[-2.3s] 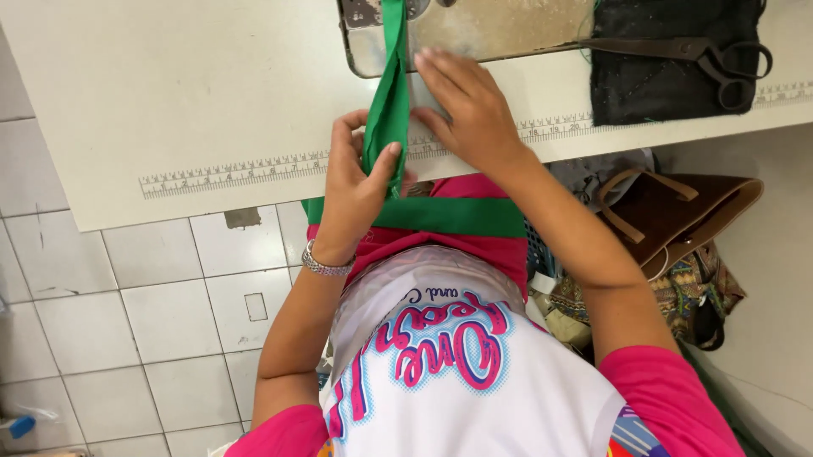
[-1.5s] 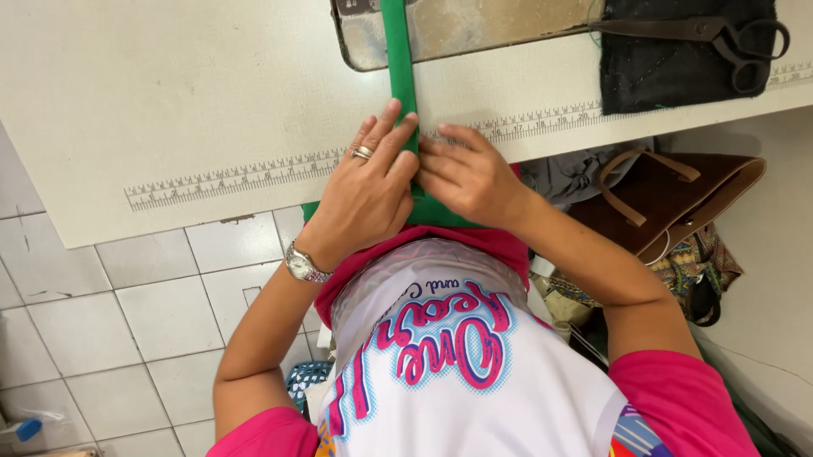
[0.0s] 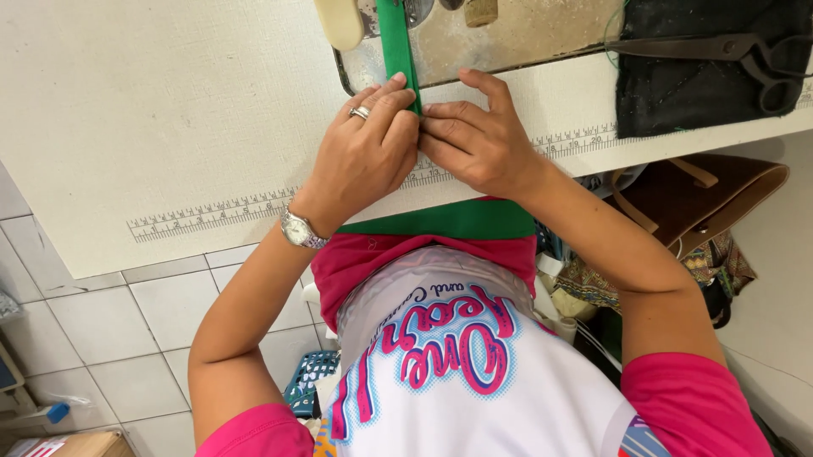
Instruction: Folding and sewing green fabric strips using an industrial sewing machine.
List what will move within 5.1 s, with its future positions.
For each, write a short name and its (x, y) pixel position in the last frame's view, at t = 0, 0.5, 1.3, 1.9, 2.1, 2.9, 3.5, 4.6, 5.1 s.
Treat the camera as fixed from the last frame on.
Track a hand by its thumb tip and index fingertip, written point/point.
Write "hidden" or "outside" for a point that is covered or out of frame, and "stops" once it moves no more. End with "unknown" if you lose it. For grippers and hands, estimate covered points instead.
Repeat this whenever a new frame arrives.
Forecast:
folded green fabric strip: (399, 57) (396, 59) (389, 60) (396, 52) (396, 46) (395, 25) (386, 2) (376, 3) (376, 3)
long green fabric strip: (451, 221) (451, 221) (451, 221) (451, 221) (451, 221) (451, 221) (451, 221) (407, 228) (515, 255)
left hand: (415, 128)/(407, 128) (397, 109)/(395, 112) (389, 113)/(384, 116) (418, 134)/(415, 121) (407, 135)/(415, 117) (387, 89)/(406, 80) (373, 78)/(399, 31) (397, 240)/(383, 215) (359, 259)/(363, 243)
right hand: (414, 130)/(420, 138) (411, 109)/(420, 123) (404, 110)/(407, 114) (421, 148)/(421, 136) (425, 140)/(423, 127) (423, 102)/(419, 82) (428, 92)/(403, 52) (411, 241)/(416, 223) unknown

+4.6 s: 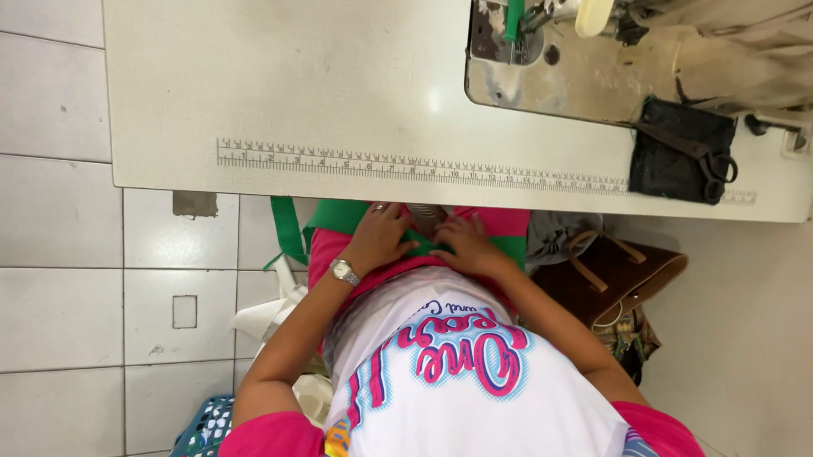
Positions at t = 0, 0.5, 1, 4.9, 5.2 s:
long green fabric strip: (423, 241) (539, 270) (591, 329) (556, 342) (561, 324)
left hand: (418, 248)/(408, 223) (401, 249)/(412, 233) (319, 273)/(322, 260) (466, 369)/(492, 327) (719, 369)/(756, 323)

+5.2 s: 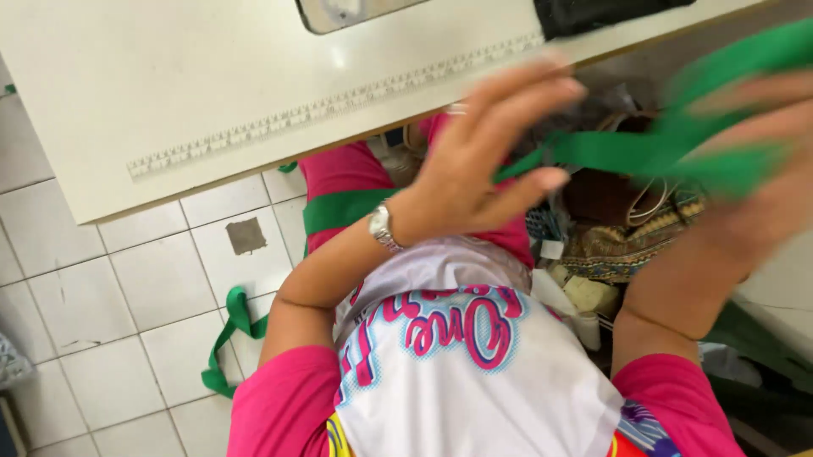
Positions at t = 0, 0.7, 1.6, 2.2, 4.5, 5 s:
long green fabric strip: (465, 231) (430, 168) (439, 104) (530, 120) hidden (386, 122)
left hand: (565, 206)/(585, 132) (293, 190)/(283, 195) (333, 164)/(314, 177) (291, 117)/(304, 95) (487, 200)/(476, 121) (433, 180)/(420, 188)

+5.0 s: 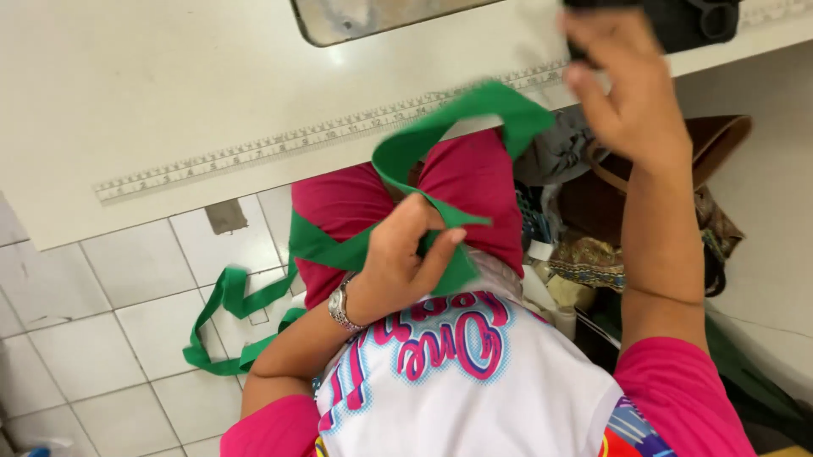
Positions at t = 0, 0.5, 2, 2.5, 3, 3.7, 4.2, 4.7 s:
long green fabric strip: (406, 159) (424, 249) (483, 153) (327, 172) (357, 160) (322, 75) (314, 78) (317, 81)
black metal scissors: (692, 10) (732, 17) outside stops
left hand: (456, 229)/(440, 232) (442, 206)/(438, 147) (438, 96)/(441, 103) outside outside (238, 36)/(271, 17) (238, 35)/(249, 40) (235, 24)/(230, 53)
right hand: (587, 62)/(581, 35) (620, 33)/(604, 47) (524, 241)/(487, 153) (486, 231)/(468, 154) (663, 265)/(620, 246) (341, 69)/(343, 49) (352, 76)/(356, 70) (353, 80)/(353, 29)

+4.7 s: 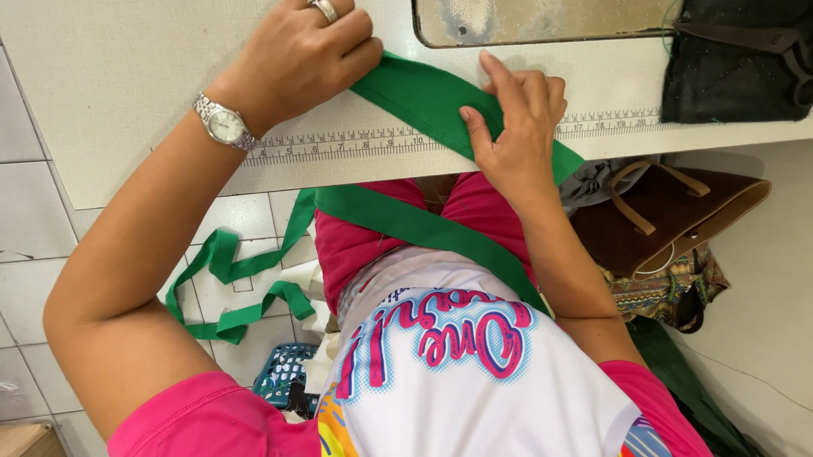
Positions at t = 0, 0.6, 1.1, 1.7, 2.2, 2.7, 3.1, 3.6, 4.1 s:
long green fabric strip: (432, 102) (422, 112) (411, 112) (414, 113) (411, 104) (422, 111) (463, 125) (467, 123) (481, 105)
left hand: (365, 27)/(350, 55) (369, 61)/(376, 53) (380, 120)/(375, 56) (369, 95)/(369, 62) (371, 59)/(359, 60) (380, 41)/(380, 56) (485, 76)/(468, 50) (493, 71)/(473, 54) (504, 34)/(482, 6)
right hand: (465, 106)/(485, 59) (467, 129)/(453, 114) (426, 173)/(443, 134) (463, 160)/(447, 148) (457, 132)/(449, 114) (452, 152)/(450, 144) (495, 132)/(488, 115) (511, 28)/(490, 20) outside

